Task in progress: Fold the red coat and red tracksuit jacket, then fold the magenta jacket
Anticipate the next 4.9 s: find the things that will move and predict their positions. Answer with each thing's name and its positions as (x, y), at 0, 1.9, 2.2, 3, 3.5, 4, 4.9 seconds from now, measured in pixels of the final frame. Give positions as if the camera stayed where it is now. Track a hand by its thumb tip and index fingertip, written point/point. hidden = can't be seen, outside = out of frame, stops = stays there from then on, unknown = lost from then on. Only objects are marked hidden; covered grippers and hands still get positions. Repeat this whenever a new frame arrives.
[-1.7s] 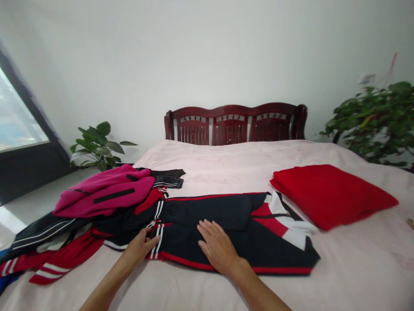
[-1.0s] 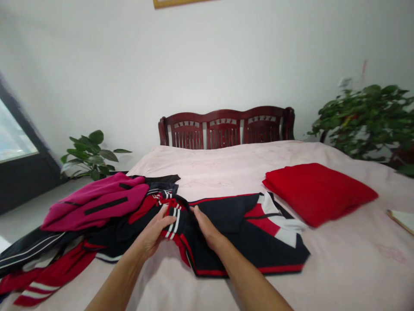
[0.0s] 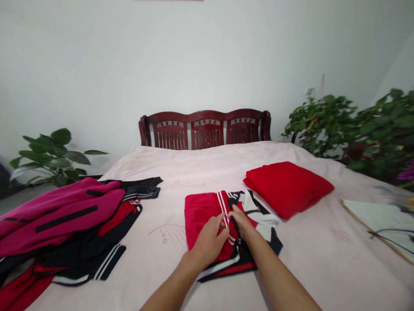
red, navy and white tracksuit jacket: (230, 233) (209, 245) (205, 238) (240, 242) (237, 247) (239, 244) (213, 249)
left hand: (227, 229)/(227, 214) (213, 218)/(210, 203) (237, 252)/(237, 231) (240, 259)/(238, 233) (210, 227)/(202, 216) (227, 226)/(224, 215) (201, 275)/(207, 249)

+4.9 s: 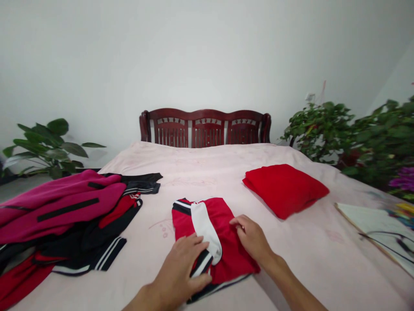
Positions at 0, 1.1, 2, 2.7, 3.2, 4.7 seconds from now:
red, navy and white tracksuit jacket: (212, 244) (207, 245) (213, 246) (214, 245) (212, 244) (249, 209)
left hand: (201, 268)/(207, 244) (181, 213)/(186, 209) (217, 255)/(217, 233) (209, 255)/(205, 229) (209, 246)/(203, 224) (190, 231)/(189, 219)
right hand: (239, 227)/(230, 225) (205, 205)/(207, 212) (210, 211)/(210, 211) (229, 225)/(225, 211) (212, 228)/(212, 220) (251, 189)/(252, 186)

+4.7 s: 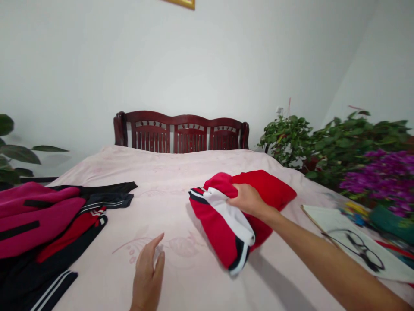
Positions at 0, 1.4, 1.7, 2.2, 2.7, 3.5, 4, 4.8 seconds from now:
red, navy and white tracksuit jacket: (226, 220) (261, 186) (263, 190) stops
right hand: (229, 199)/(230, 195) (267, 209)/(257, 199) (252, 214)/(246, 205) (214, 237)/(211, 227) stops

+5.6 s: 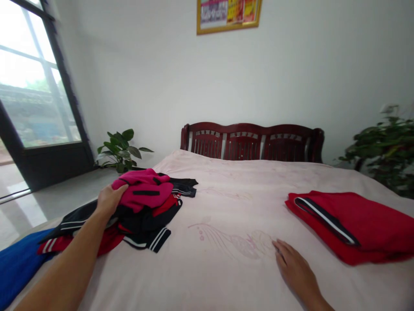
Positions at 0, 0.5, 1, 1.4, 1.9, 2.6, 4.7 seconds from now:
magenta jacket with black sleeves: (172, 208) (196, 219) (204, 227) (204, 227) (204, 227) (204, 227) (196, 173)
right hand: (278, 253)/(274, 242) (279, 252)/(274, 243) (279, 252)/(274, 243) (279, 252)/(274, 243) (280, 254)/(274, 244) (280, 254)/(275, 245) (229, 161)/(221, 147)

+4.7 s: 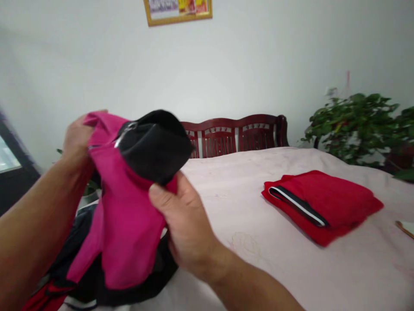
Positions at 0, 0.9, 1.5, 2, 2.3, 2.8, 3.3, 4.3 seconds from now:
magenta jacket with black sleeves: (133, 199) (209, 232) (214, 238) (205, 233) (210, 236) (208, 235) (209, 238) (201, 232)
left hand: (112, 119)/(108, 118) (168, 236)/(163, 224) (172, 220)/(164, 221) (160, 193)/(157, 182) (169, 228)/(170, 216) (156, 272)/(164, 255) (181, 304)/(189, 298) (135, 290)/(128, 264)
right hand: (150, 185)/(151, 159) (269, 227)/(272, 217) (285, 227)/(285, 219) (283, 227)/(281, 219) (282, 228)/(280, 220) (282, 229)/(281, 221) (282, 228)/(279, 220) (258, 235)/(255, 221)

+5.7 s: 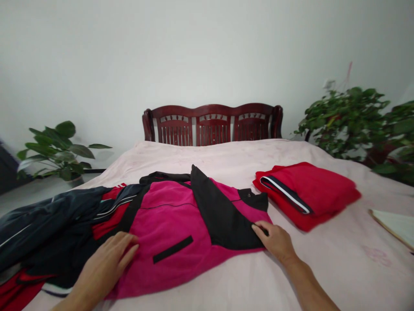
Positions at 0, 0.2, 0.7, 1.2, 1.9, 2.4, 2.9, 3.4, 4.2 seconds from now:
left hand: (136, 248)/(139, 244) (146, 261)/(153, 248) (125, 250)/(128, 238) (148, 256)/(152, 235) (131, 266)/(136, 242) (116, 277)/(123, 267) (125, 272)/(130, 264) (109, 246)/(117, 234) (122, 199)/(125, 191)
right hand: (254, 225)/(254, 227) (262, 226)/(263, 234) (262, 223)/(266, 235) (261, 225)/(261, 231) (262, 225)/(262, 231) (243, 230)/(247, 221) (251, 226)/(252, 220) (213, 209)/(209, 200) (209, 231)/(198, 223)

